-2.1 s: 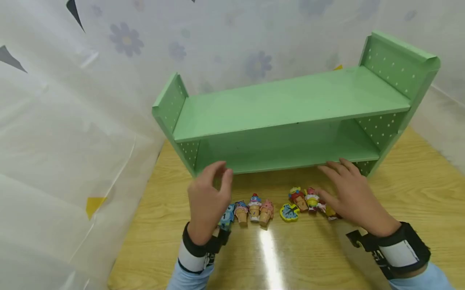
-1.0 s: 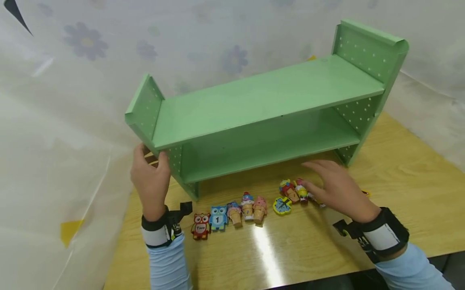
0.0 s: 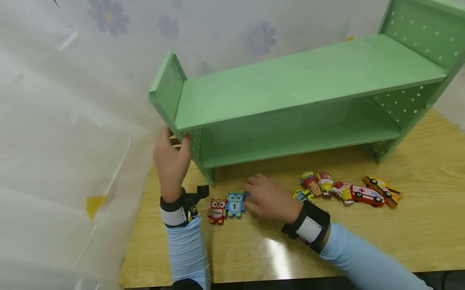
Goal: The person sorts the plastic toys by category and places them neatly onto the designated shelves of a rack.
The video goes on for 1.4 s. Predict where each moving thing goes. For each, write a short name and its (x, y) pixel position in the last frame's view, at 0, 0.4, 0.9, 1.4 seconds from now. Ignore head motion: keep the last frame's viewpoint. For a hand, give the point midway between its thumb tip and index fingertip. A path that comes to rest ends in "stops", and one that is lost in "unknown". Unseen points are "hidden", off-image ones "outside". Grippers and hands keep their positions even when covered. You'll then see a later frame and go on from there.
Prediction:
right hand: (243, 196) (234, 205) stops

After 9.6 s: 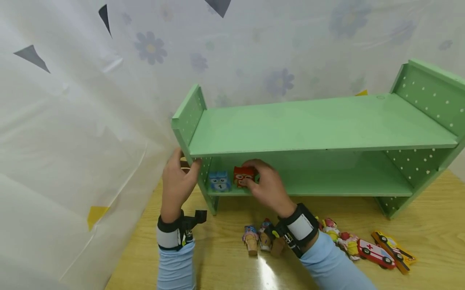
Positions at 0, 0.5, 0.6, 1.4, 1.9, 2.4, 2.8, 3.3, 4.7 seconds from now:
right hand: (245, 172) (243, 173) (243, 173) (247, 171) (281, 172) (336, 190) (377, 214) (394, 231) (396, 245)

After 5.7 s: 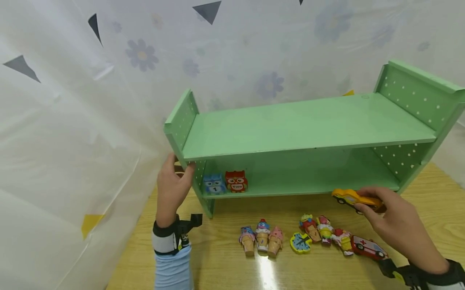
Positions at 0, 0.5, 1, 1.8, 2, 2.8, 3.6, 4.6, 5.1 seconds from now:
yellow toy tow truck: (356, 201) (319, 183) (287, 174) (265, 180) stops
right hand: (358, 201) (322, 184) (288, 173) (266, 179) (267, 179) (323, 178) (360, 224) (363, 245) (365, 247)

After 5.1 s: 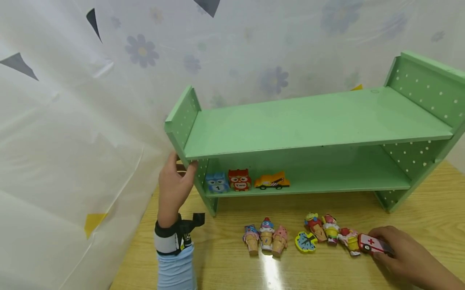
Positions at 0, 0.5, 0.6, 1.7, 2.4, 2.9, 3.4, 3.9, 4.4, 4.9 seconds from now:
red and white toy ambulance: (376, 246) (378, 241) (378, 238) (319, 176) (307, 177) stops
right hand: (372, 247) (375, 241) (374, 239) (318, 175) (305, 175) (307, 174) (325, 185) (305, 234) (302, 243) (300, 243)

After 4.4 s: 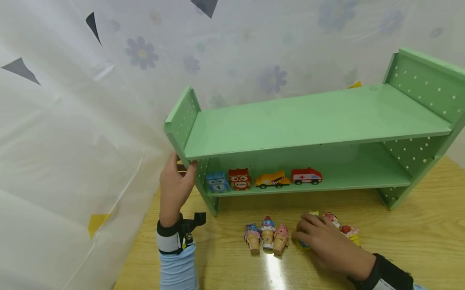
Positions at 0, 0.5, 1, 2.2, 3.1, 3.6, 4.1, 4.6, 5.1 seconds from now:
yellow and blue tree toy: (304, 242) (303, 242) (302, 242) (333, 200) (338, 170) stops
right hand: (303, 241) (300, 241) (300, 239) (326, 201) (343, 168) (340, 170) (346, 167) (355, 183) (300, 225)

